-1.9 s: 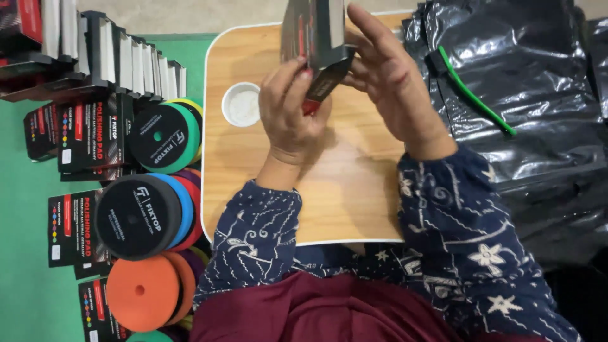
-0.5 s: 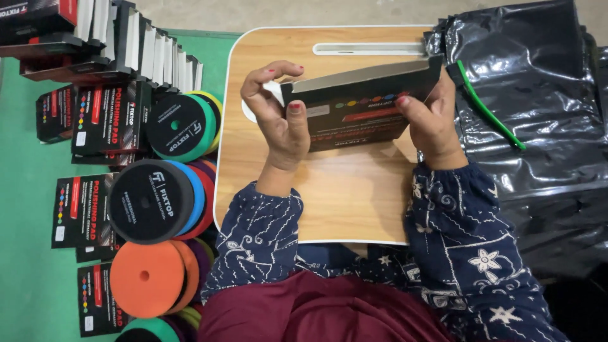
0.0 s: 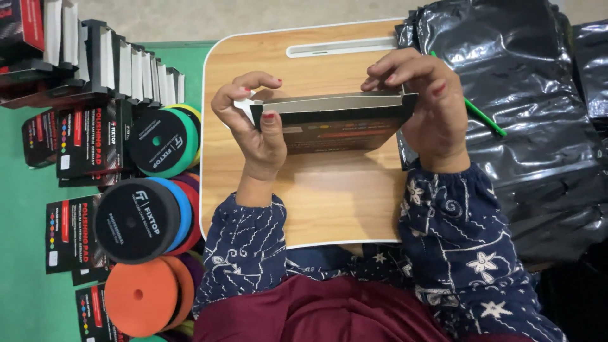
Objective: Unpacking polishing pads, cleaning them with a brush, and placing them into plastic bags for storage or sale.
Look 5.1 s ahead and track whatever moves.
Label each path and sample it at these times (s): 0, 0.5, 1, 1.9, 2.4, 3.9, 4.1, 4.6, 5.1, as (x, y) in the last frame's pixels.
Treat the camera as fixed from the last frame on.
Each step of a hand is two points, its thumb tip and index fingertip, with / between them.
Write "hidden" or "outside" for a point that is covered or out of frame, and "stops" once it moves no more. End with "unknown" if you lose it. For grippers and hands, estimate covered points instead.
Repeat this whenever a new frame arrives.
black and red polishing pad box: (333, 122) (340, 123) (338, 122) (341, 122) (341, 121) (345, 120) (350, 122) (349, 123) (378, 129)
left hand: (265, 111)/(248, 97) (271, 113)/(254, 99) (274, 116)/(259, 99) (277, 109)/(264, 86) (277, 109)/(265, 86) (276, 113)/(278, 107) (276, 108)/(279, 109) (274, 103)/(269, 101) (384, 76)/(375, 82)
right hand: (440, 83)/(392, 86) (399, 97)/(426, 87) (395, 78)/(435, 81) (377, 102)/(413, 56) (376, 102)/(405, 56) (380, 79)/(412, 61) (426, 76)/(417, 49) (408, 86)/(413, 48) (413, 97)/(444, 60)

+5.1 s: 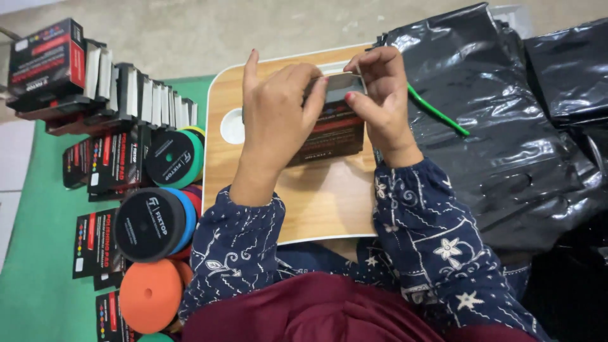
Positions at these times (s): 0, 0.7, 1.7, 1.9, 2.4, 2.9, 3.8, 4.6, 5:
black and red polishing pad box: (325, 122) (319, 124) (314, 124) (313, 124) (319, 141) (319, 148) (324, 144) (303, 113) (306, 137)
left hand: (322, 80)/(317, 85) (336, 73)/(310, 87) (280, 78)/(265, 71) (266, 116)/(243, 90) (276, 150)/(261, 136) (271, 155)/(273, 136) (277, 140)/(282, 130) (274, 133)/(236, 127) (274, 149)/(237, 130)
right hand: (349, 95)/(367, 65) (347, 93)/(358, 81) (353, 92)/(363, 86) (354, 94)/(362, 58) (359, 103)/(364, 112) (351, 132)/(345, 124) (355, 121)/(351, 125) (358, 133)/(361, 112) (353, 134)/(354, 113)

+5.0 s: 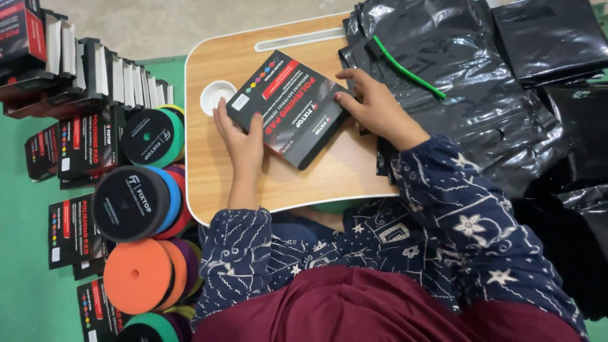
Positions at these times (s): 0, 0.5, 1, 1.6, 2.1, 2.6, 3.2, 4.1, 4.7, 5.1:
black and red polishing pad box: (290, 108) (280, 90) (289, 102) (289, 108) (302, 118) stops
black foam polishing pad: (130, 203) (130, 203) (130, 203) (130, 203) (130, 203) (131, 155) (299, 39) (302, 64) (310, 61) (311, 63)
green toothbrush: (404, 70) (404, 70) (404, 70) (404, 70) (404, 70) (404, 70) (396, 58) (328, 79) (353, 42) (354, 40)
left hand: (258, 117)/(219, 99) (208, 105)/(191, 90) (266, 113)/(237, 89) (250, 128)/(240, 107) (104, 220)/(64, 229) (121, 193)/(81, 183) (278, 60)/(274, 44) (266, 76)/(291, 65) (269, 65)/(296, 58) (274, 69)/(294, 56)
right hand: (337, 97)/(337, 76) (342, 101)/(328, 69) (346, 110)/(344, 87) (309, 112)/(310, 86) (151, 203)/(142, 188) (156, 166)/(156, 136) (385, 77)/(401, 64) (351, 85)/(332, 69) (377, 60)/(362, 41) (378, 57)/(363, 40)

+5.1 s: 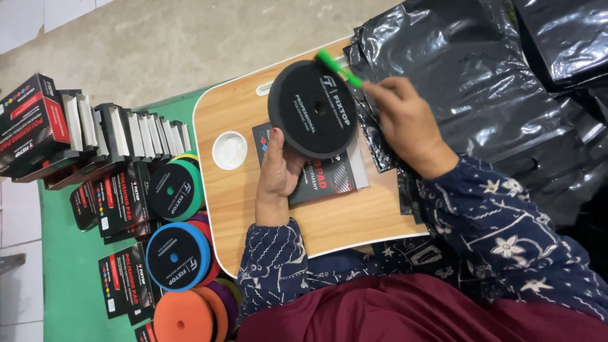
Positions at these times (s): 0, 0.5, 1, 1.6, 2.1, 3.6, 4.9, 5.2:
black foam polishing pad: (313, 108) (282, 98) (274, 98) (310, 110) (336, 106) (316, 105) (294, 103) (326, 111)
green toothbrush: (353, 80) (352, 86) (352, 88) (377, 67) (386, 67) (340, 97) (385, 74) (400, 98)
left hand: (275, 128)/(293, 108) (253, 131)/(261, 106) (244, 133)/(256, 108) (333, 160)/(315, 117) (332, 150)/(287, 105) (298, 140)/(286, 107) (267, 138)/(265, 113) (294, 136)/(293, 111)
right hand: (382, 100)/(364, 87) (380, 102)/(363, 91) (379, 102)/(365, 92) (382, 93)/(373, 76) (380, 98)/(378, 74) (370, 110)/(350, 95) (406, 87)/(400, 75) (360, 129)/(348, 97)

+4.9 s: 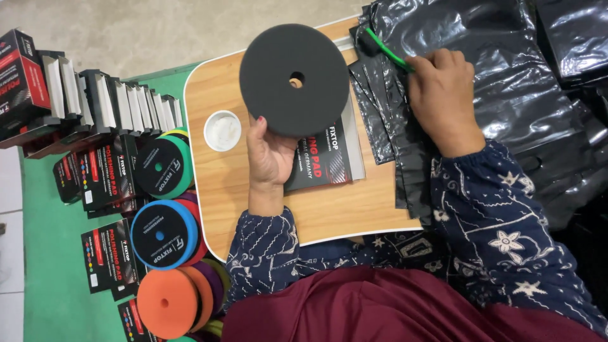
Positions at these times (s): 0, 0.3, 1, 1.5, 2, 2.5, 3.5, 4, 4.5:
black and red polishing pad box: (313, 154) (313, 154) (310, 150) (311, 175) (272, 193) (267, 219) (279, 227) (284, 211) (279, 232)
black foam polishing pad: (295, 81) (328, 93) (389, 37) (439, 35) (435, 82) (298, 159) (282, 168) (290, 171) hidden
green toothbrush: (394, 57) (410, 82) stops
left hand: (264, 117)/(263, 89) (292, 117)/(293, 90) (346, 104)/(364, 86) (259, 75)/(270, 64) (225, 132)/(218, 144) (229, 137)/(216, 121) (229, 154)/(232, 134) (232, 156)/(232, 135) (233, 180)/(220, 177)
right hand: (414, 73)/(409, 59) (363, 114)/(353, 78) (397, 70)/(405, 53) (447, 50)/(467, 12) (456, 113)/(497, 67) (374, 158)/(404, 178) (295, 200)/(286, 148) (306, 210)/(315, 160) (350, 137)/(338, 130)

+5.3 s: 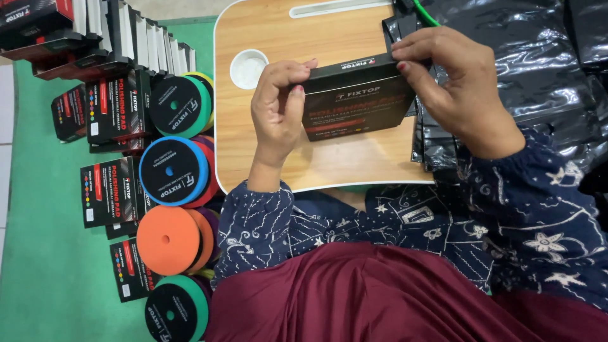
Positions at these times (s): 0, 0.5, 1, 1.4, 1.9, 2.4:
black and red polishing pad box: (355, 98) (353, 97) (348, 80) (331, 106) (349, 106) (349, 106)
green toothbrush: (427, 16) (427, 16) (427, 16) (427, 16) (451, 16) outside
left hand: (297, 85)/(306, 79) (317, 104)/(306, 98) (319, 112)/(302, 87) (334, 123)/(317, 84) (378, 118)/(377, 82) (394, 15)/outside
right hand: (401, 61)/(400, 61) (391, 82)/(397, 74) (421, 50)/(419, 46) (384, 130)/(381, 104) (435, 59)/(443, 39) (497, 27)/(497, 25)

